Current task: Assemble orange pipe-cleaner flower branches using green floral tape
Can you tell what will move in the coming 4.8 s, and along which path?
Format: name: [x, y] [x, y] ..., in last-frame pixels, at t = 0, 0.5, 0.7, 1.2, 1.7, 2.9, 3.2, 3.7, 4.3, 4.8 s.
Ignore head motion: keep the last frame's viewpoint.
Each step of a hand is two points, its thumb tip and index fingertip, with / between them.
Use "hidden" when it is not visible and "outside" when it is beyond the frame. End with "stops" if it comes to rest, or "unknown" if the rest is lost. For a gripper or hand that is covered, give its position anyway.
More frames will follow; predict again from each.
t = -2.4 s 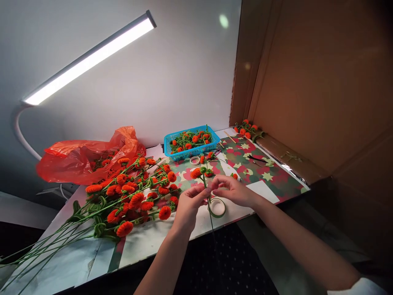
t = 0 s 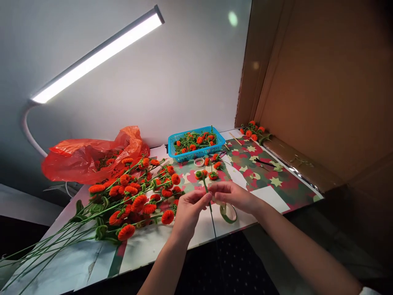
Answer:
long green wire stem with orange flower: [206, 187] [208, 188] [210, 188] [210, 190] [213, 188] [212, 186] [213, 186] [231, 187] [234, 187] [225, 187]
roll of green floral tape: [228, 213] [229, 205] [225, 205] [227, 199] [227, 201] [230, 205] [230, 205] [234, 204] [240, 205] [235, 206]
small orange pipe-cleaner flower: [213, 175] [213, 175] [213, 175] hidden hidden hidden hidden [214, 174] [218, 176] [215, 184]
left hand: [213, 195]/[212, 199] [215, 197]/[208, 198] [216, 201]/[209, 199] [213, 199]/[206, 198] [216, 197]/[209, 195] [215, 199]/[215, 204] [217, 200]/[217, 202] [212, 175]/[212, 172] [220, 170]/[219, 175] [220, 198]/[216, 197]
right hand: [213, 196]/[206, 194] [214, 195]/[214, 201] [216, 196]/[216, 201] [214, 197]/[216, 201] [214, 194]/[216, 197] [214, 192]/[210, 192] [213, 193]/[214, 197] [229, 193]/[234, 198] [233, 193]/[235, 197] [224, 194]/[227, 197]

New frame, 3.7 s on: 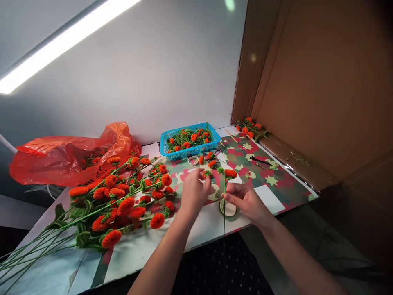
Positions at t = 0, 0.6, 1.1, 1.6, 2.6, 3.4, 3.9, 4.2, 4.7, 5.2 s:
long green wire stem with orange flower: [225, 188] [228, 189] [219, 189] [213, 187] [209, 190] [205, 203] [202, 195] [203, 192] [202, 187] [204, 189]
roll of green floral tape: [228, 207] [234, 208] [229, 209] [226, 209] [225, 209] [228, 216] [226, 212] stops
small orange pipe-cleaner flower: [208, 174] [213, 175] [209, 186] [206, 187] [203, 187] [203, 184] [207, 184] [204, 176] [196, 178] [200, 170]
left hand: [206, 174]/[206, 171] [214, 170]/[214, 174] [214, 200]/[210, 199] [214, 205]/[209, 196] [211, 207]/[207, 201] [206, 213]/[205, 208] [205, 202]/[206, 201] [204, 196]/[203, 202] [205, 199]/[206, 201] [209, 203]/[210, 204]
right hand: [223, 195]/[228, 200] [228, 195]/[230, 199] [217, 196]/[221, 200] [209, 196]/[211, 197] [208, 197]/[210, 200] [206, 210]/[206, 212] [202, 199]/[206, 199] [204, 192]/[206, 194] [202, 195]/[206, 196] [205, 197]/[207, 195]

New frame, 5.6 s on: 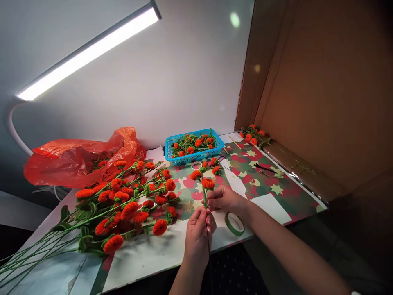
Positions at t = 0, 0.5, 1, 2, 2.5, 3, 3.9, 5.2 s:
long green wire stem with orange flower: [205, 198] [208, 195] [210, 195] [205, 197] [209, 191] [212, 190] [212, 186] [205, 187]
roll of green floral tape: [235, 224] [229, 223] [228, 224] [223, 223] [220, 213] stops
small orange pipe-cleaner flower: [208, 184] [202, 185] [205, 183] [206, 178] [214, 182] [218, 184] [216, 177] [207, 177]
green pipe-cleaner leaf: hidden hidden hidden hidden hidden hidden [177, 140] [201, 192]
left hand: [207, 210]/[207, 213] [212, 209]/[212, 212] [210, 209]/[212, 215] [208, 210]/[209, 215] [187, 212]/[187, 199] [174, 159]/[174, 156] [181, 138]/[181, 141] [209, 200]/[206, 196]
right hand: [208, 203]/[209, 208] [208, 204]/[211, 206] [210, 204]/[213, 205] [207, 203]/[206, 207] [208, 198]/[214, 200] [212, 196]/[213, 198] [211, 192]/[215, 195] [205, 191]/[208, 195]

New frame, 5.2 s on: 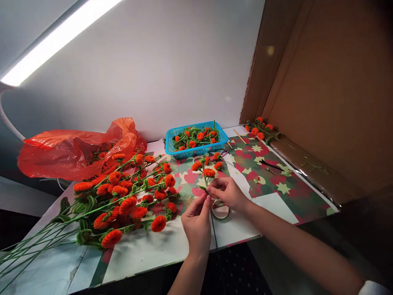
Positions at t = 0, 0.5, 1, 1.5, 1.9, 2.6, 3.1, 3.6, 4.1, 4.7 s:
long green wire stem with orange flower: [206, 184] [207, 184] [208, 189] [210, 193] [209, 190] [208, 188] [209, 190] [212, 194] [207, 192] [214, 188]
roll of green floral tape: [220, 210] [220, 208] [218, 210] [225, 214] [227, 214] [224, 217] [229, 220] [229, 221] [227, 218] [233, 218]
small orange pipe-cleaner flower: [209, 174] [210, 174] [209, 176] [204, 180] [203, 177] [209, 175] [214, 178] [207, 181] [203, 178] [219, 176]
green pipe-cleaner leaf: [203, 188] [203, 188] [202, 190] [210, 190] [212, 190] [214, 191] [209, 195] [208, 193] [212, 193] [213, 192]
left hand: [211, 198]/[207, 193] [211, 199]/[206, 194] [207, 200]/[201, 196] [211, 201]/[214, 206] [210, 202]/[214, 212] [210, 203]/[212, 211] [213, 206]/[214, 209] [214, 207]/[217, 214] [210, 208]/[212, 215] [220, 207]/[221, 214]
right hand: [206, 188]/[209, 192] [208, 190]/[209, 194] [210, 193]/[210, 198] [212, 199]/[214, 206] [211, 200]/[213, 205] [211, 202]/[210, 205] [211, 202]/[213, 203] [213, 206]/[212, 206] [212, 207]/[208, 207] [217, 203]/[219, 205]

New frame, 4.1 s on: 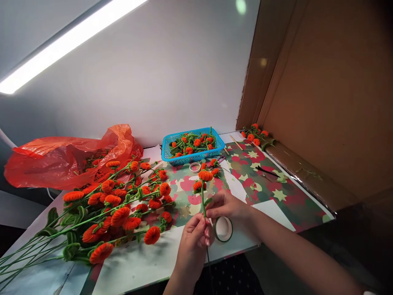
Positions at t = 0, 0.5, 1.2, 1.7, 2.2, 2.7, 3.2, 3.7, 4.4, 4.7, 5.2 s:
long green wire stem with orange flower: [203, 201] [210, 197] [221, 200] [223, 194] [217, 193] [213, 191] [209, 202] [205, 194] [204, 198] [203, 197] [207, 206]
roll of green floral tape: [223, 229] [229, 229] [233, 225] [234, 222] [229, 220] [226, 220] [225, 222] [222, 221] [217, 221] [218, 221] [222, 223]
small orange pipe-cleaner flower: [198, 187] [215, 184] [217, 181] [218, 178] [211, 177] [207, 178] [206, 181] [199, 180] [208, 181] stops
small orange pipe-cleaner flower: [215, 172] [215, 172] hidden hidden [204, 193] [205, 190] [208, 193] [196, 191] [209, 190] [209, 189] [210, 195]
green pipe-cleaner leaf: [208, 202] [209, 201] [214, 196] hidden hidden hidden hidden hidden hidden hidden hidden
left hand: [206, 219]/[208, 225] [216, 217]/[217, 224] [217, 192]/[215, 194] [216, 183]/[214, 191] [218, 210]/[213, 207] [216, 216]/[211, 204] [212, 214]/[208, 207] [209, 213]/[203, 205] [207, 214]/[205, 210] [207, 212]/[207, 214] [213, 215]/[213, 217]
right hand: [207, 217]/[204, 217] [212, 213]/[215, 215] [222, 211]/[225, 208] [223, 208]/[229, 206] [214, 204]/[222, 205] [210, 204]/[217, 204] [210, 207]/[210, 208] [204, 205]/[208, 207] [206, 210]/[208, 209] [204, 207]/[208, 206] [209, 210]/[211, 210]

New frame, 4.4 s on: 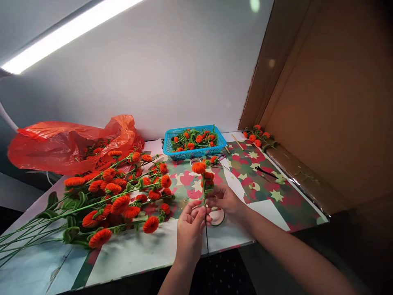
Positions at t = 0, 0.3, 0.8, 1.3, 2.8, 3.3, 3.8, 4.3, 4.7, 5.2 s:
long green wire stem with orange flower: [204, 193] [202, 191] [206, 200] [209, 194] [205, 193] [205, 193] [204, 194] [203, 198] [202, 198] [205, 200]
roll of green floral tape: [216, 215] [216, 215] [220, 217] [221, 218] [224, 225] [223, 224] [223, 225] [224, 226] [221, 227] [220, 229]
small orange pipe-cleaner flower: [208, 176] [206, 175] [208, 177] [206, 176] [208, 181] [206, 179] [198, 180] [202, 178] [198, 180] [197, 180]
small orange pipe-cleaner flower: [209, 184] [210, 184] [210, 190] [204, 187] [220, 195] [216, 191] [198, 194] [201, 188] [195, 193] [190, 209]
left hand: [206, 208]/[204, 204] [206, 206]/[205, 209] [211, 209]/[211, 211] [210, 210]/[212, 217] [213, 196]/[214, 200] [206, 204]/[206, 204] [205, 203]/[210, 199] [204, 203]/[211, 200] [197, 202]/[190, 192] [197, 207]/[185, 201]
right hand: [205, 204]/[207, 203] [203, 201]/[207, 200] [208, 203]/[210, 205] [210, 208]/[211, 211] [206, 214]/[210, 213] [206, 212]/[205, 212] [208, 213]/[208, 215] [206, 214]/[206, 220] [206, 216]/[208, 219] [208, 213]/[210, 215]

